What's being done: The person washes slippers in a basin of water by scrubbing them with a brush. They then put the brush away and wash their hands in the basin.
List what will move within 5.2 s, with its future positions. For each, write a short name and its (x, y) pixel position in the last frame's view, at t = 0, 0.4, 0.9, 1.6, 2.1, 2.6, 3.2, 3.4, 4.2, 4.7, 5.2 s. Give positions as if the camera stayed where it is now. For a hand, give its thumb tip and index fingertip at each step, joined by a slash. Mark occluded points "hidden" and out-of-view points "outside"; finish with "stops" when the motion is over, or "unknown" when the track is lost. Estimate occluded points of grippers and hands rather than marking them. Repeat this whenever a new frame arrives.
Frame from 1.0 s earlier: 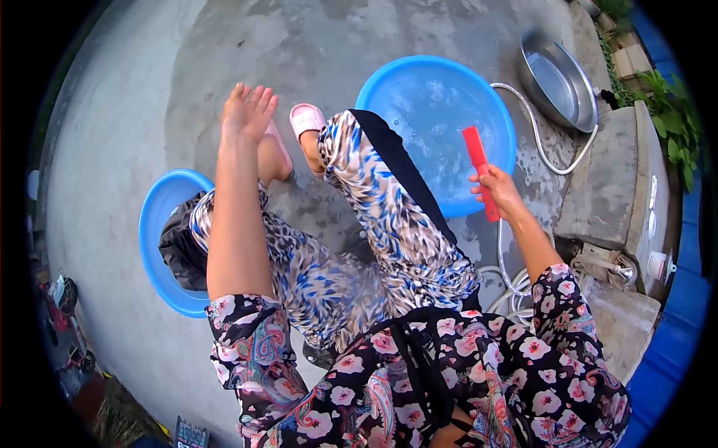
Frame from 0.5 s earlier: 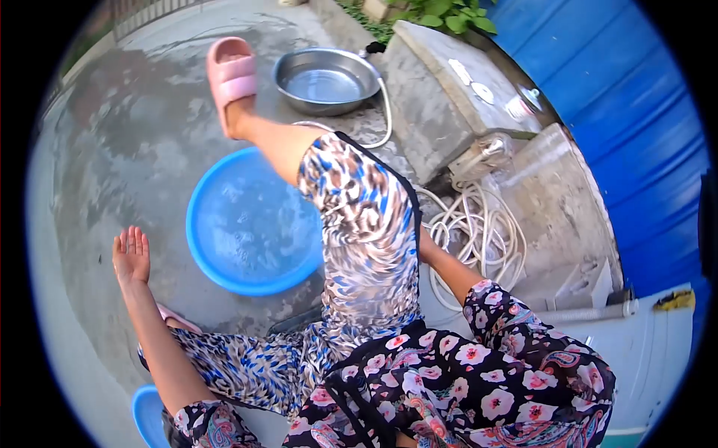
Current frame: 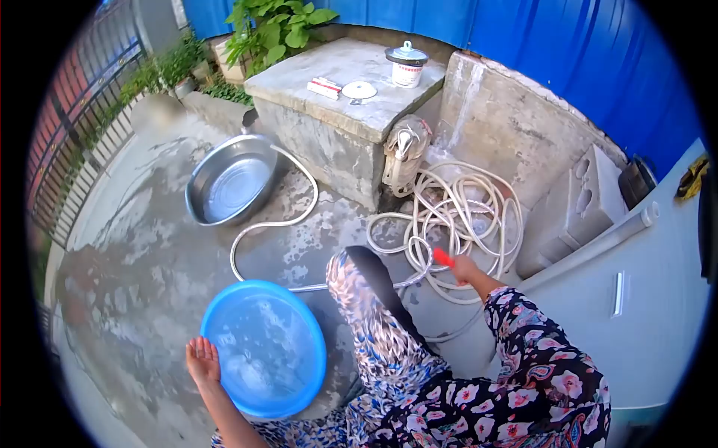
red scrubbing brush: (445, 260) (449, 167) hidden hidden hidden hidden hidden hidden hidden hidden hidden
left hand: (185, 345)/(190, 338) (212, 329)/(218, 328) (219, 343)/(223, 344) (258, 359)/(259, 360) (291, 375)/(292, 372) (296, 383)/(300, 380) (256, 365)/(263, 350) (276, 361)/(281, 360) (250, 367)/(263, 358) (263, 355)/(272, 357) (282, 372)/(289, 365)
right hand: (448, 260)/(445, 256) (450, 170)/(450, 166) (420, 134)/(409, 141) (412, 200)/(413, 203) (260, 349)/(265, 352) (285, 343)/(285, 342) (268, 357)/(267, 354) (275, 338)/(277, 336) (272, 344)/(272, 356) (248, 359)/(247, 355) (281, 340)/(281, 335)

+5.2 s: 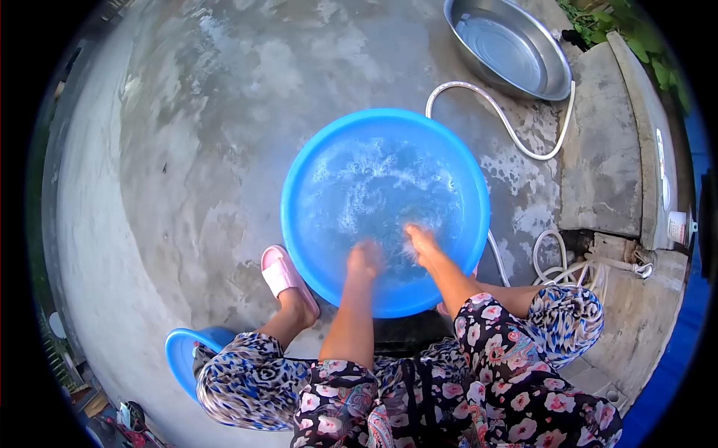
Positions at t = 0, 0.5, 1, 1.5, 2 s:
left hand: (361, 238)/(373, 238) (337, 228)/(353, 226) (305, 271)/(317, 263) (302, 273)/(318, 263) (316, 276)/(325, 270)
right hand: (410, 223)/(414, 217) (391, 265)/(386, 246) (414, 245)/(419, 238) (324, 259)/(329, 249) (458, 211)/(453, 198)

